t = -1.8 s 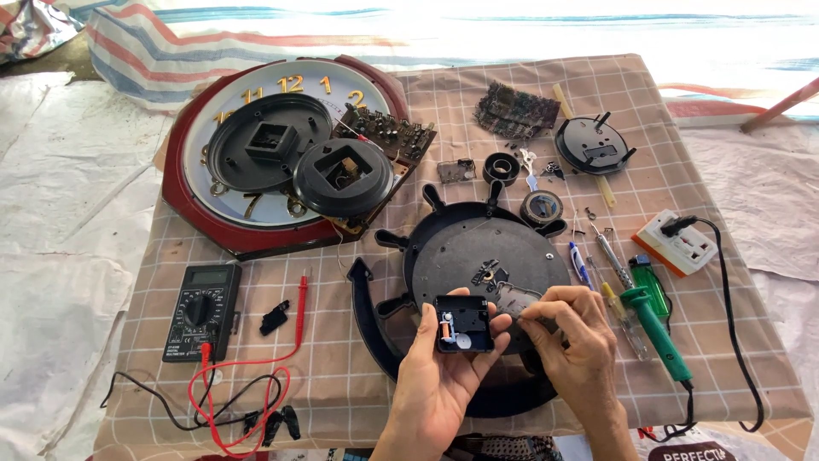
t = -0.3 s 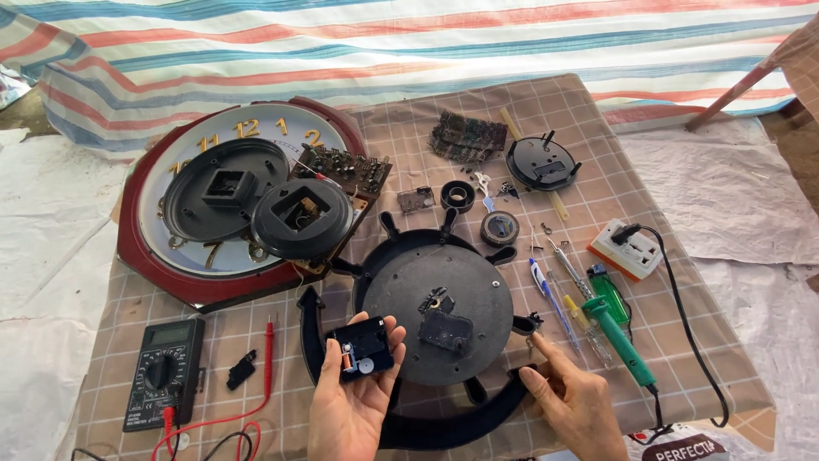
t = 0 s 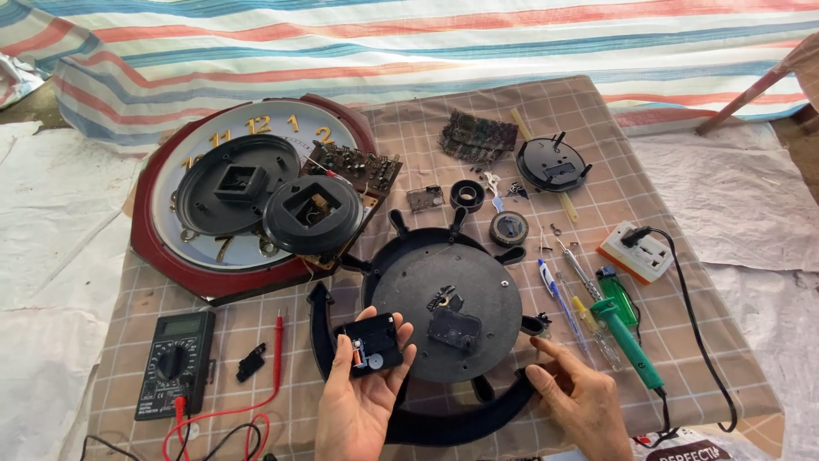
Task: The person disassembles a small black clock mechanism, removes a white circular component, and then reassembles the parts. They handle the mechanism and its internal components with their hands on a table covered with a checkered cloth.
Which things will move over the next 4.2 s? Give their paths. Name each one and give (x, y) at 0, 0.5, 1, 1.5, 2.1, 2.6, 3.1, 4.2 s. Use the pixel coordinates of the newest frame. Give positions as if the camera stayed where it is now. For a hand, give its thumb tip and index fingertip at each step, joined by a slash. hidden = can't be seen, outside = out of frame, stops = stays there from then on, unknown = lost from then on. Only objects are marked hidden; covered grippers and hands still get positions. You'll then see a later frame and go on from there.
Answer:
small black clock mechanism: (369, 346) (328, 362) (308, 368) (295, 363) (298, 358) (319, 348) (304, 344) (316, 346)
clear plastic mechanism cover: (454, 329) (454, 329) (467, 338) (584, 312) (434, 324) stops
large flat black disc: (448, 312) (448, 312) (447, 317) (578, 284) (424, 296) (428, 293) (425, 302) (425, 302)
left hand: (340, 337)/(373, 314) (293, 356)/(329, 329) (271, 362)/(309, 334) (258, 356)/(296, 331) (260, 350)/(300, 325) (283, 341)/(316, 319) (274, 338)/(302, 318) (292, 338)/(316, 320)
right hand: (533, 367)/(537, 338) (530, 312)/(528, 308) (519, 299)/(519, 312) (667, 295)/(664, 303) (491, 280)/(490, 289) (503, 299)/(503, 297) (533, 311)/(530, 297) (613, 295)/(616, 285)

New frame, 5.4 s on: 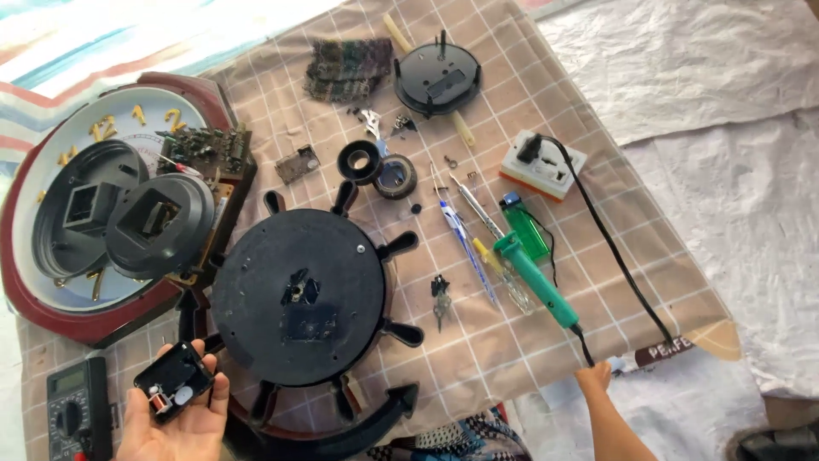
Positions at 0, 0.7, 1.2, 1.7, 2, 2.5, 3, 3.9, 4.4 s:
small black clock mechanism: (174, 382) (174, 372) (173, 371) (173, 372) (163, 378) (176, 357) (234, 322) (243, 306) (249, 310)
small red and blue packet: hidden (612, 363) (594, 365) (586, 370) hidden hidden hidden hidden hidden
left hand: (128, 385)/(167, 353) (135, 374)/(173, 342) (140, 377)/(166, 342) (139, 374)/(168, 344) (120, 382)/(161, 347) (130, 353)/(173, 323) (184, 317)/(232, 286) (194, 306)/(245, 269) (223, 312)/(263, 276)
right hand: (576, 360)/(587, 352) (594, 361)/(613, 351) (605, 375)/(614, 348) (595, 368)/(590, 355) (592, 372)/(602, 367) unknown

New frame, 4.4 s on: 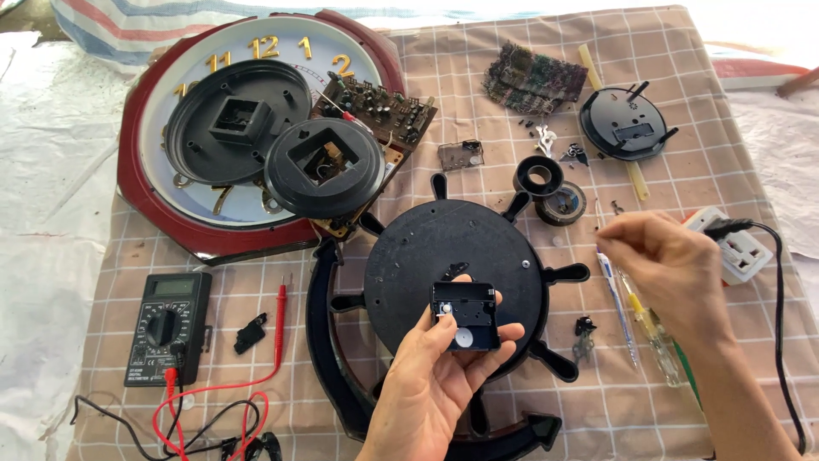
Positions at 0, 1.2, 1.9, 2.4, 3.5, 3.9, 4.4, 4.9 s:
small black clock mechanism: (465, 316) (497, 332) (504, 341) (510, 343) (515, 347) (521, 351) (530, 354) (535, 359)
left hand: (450, 313)/(474, 283) (470, 327)/(500, 299) (477, 333)/(509, 307) (482, 333)/(511, 309) (489, 341)/(517, 313) (496, 341)/(523, 317) (506, 344)/(528, 318) (516, 347)/(534, 319)
right hand: (597, 249)/(597, 237) (546, 373)/(506, 352) (572, 373)/(526, 366) (576, 375)/(524, 370) (568, 373)/(563, 368) (574, 365)/(568, 350) (559, 361)/(562, 357) (549, 359)/(550, 360)

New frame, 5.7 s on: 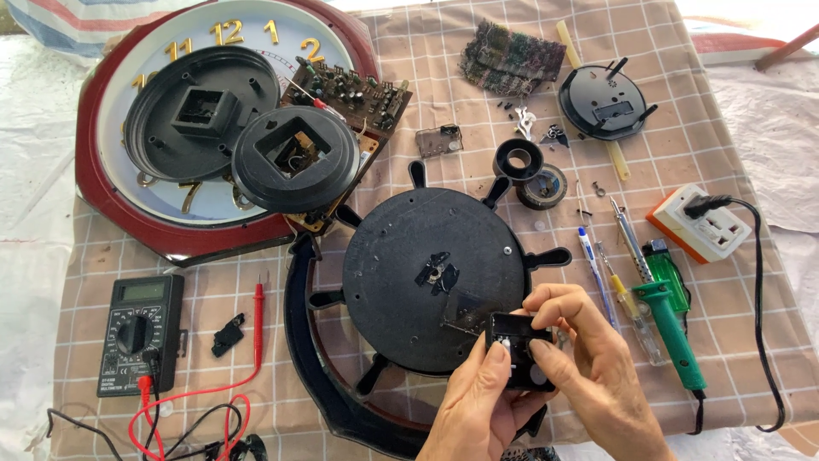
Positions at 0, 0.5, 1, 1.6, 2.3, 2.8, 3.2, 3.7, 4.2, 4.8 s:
left hand: (501, 341)/(519, 315) (497, 340)/(507, 324) (499, 340)/(518, 309) (505, 344)/(517, 315) (491, 330)/(510, 309) (483, 324)/(529, 320) (492, 332)/(518, 322) (491, 333)/(518, 321) (482, 332)/(521, 324) (486, 334)/(533, 329)
right hand: (536, 343)/(538, 333) (535, 348)/(529, 345) (528, 345)/(531, 337) (529, 343)/(531, 343) (525, 336)/(534, 340) (567, 322)/(567, 310) (526, 348)/(538, 333) (535, 338)/(530, 333) (552, 339)/(560, 331) (561, 394)/(543, 358)

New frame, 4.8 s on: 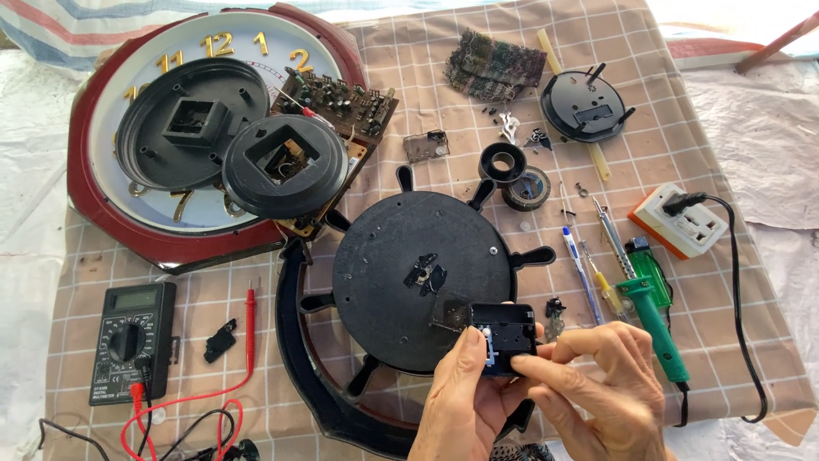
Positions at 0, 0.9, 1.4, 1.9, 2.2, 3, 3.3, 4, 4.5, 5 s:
small black clock mechanism: (503, 339) (504, 341) (508, 345) (507, 346) (524, 379) (469, 360) (469, 349) (501, 358) stops
small white gear: (523, 227) (523, 227) (523, 227) (523, 227) (523, 227) (523, 225) (526, 251) (534, 354) (526, 352) (521, 353)
left hand: (472, 331)/(518, 326) (472, 332)/(519, 326) (478, 337)/(522, 333) (479, 338)/(523, 331) (501, 370)/(522, 357) (434, 349)/(479, 341) (433, 338)/(479, 332) (469, 350)/(505, 336) (469, 357)/(499, 338) (473, 359)/(502, 337)
right hand: (542, 386)/(526, 353) (551, 391)/(525, 361) (556, 404)/(531, 369) (550, 370)/(539, 369) (554, 427)/(535, 414) (528, 223)/(522, 218) (543, 224)/(542, 222) (540, 347)/(546, 349) (538, 342)/(537, 348) (531, 349)/(529, 353)

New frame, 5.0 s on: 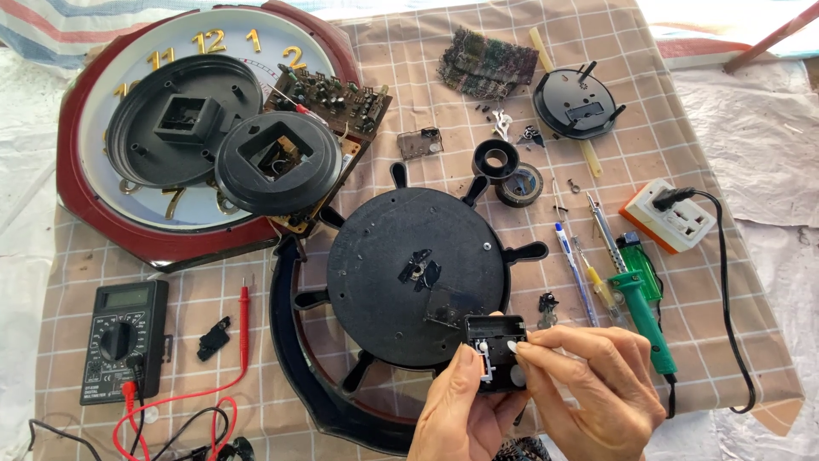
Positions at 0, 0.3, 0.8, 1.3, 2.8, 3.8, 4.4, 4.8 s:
small black clock mechanism: (495, 352) (495, 353) (493, 354) (492, 356) (483, 356) (379, 316) (305, 322) (340, 299)
small white gear: (512, 346) (510, 346) (506, 351) (502, 351) (491, 354) hidden hidden hidden
left hand: (466, 353)/(494, 332) (468, 354)/(493, 325) (470, 356)/(493, 329) (468, 360)/(483, 337) (451, 352)/(496, 334) (359, 324)/(405, 296) (266, 327)/(314, 299) (312, 297)/(349, 297)
right hand: (522, 342)/(520, 345) (519, 345)/(514, 345) (516, 351)/(510, 356) (531, 362)/(503, 361) (527, 356)/(525, 348) (595, 344)/(594, 338) (591, 330)/(595, 322) (564, 332)/(568, 322)

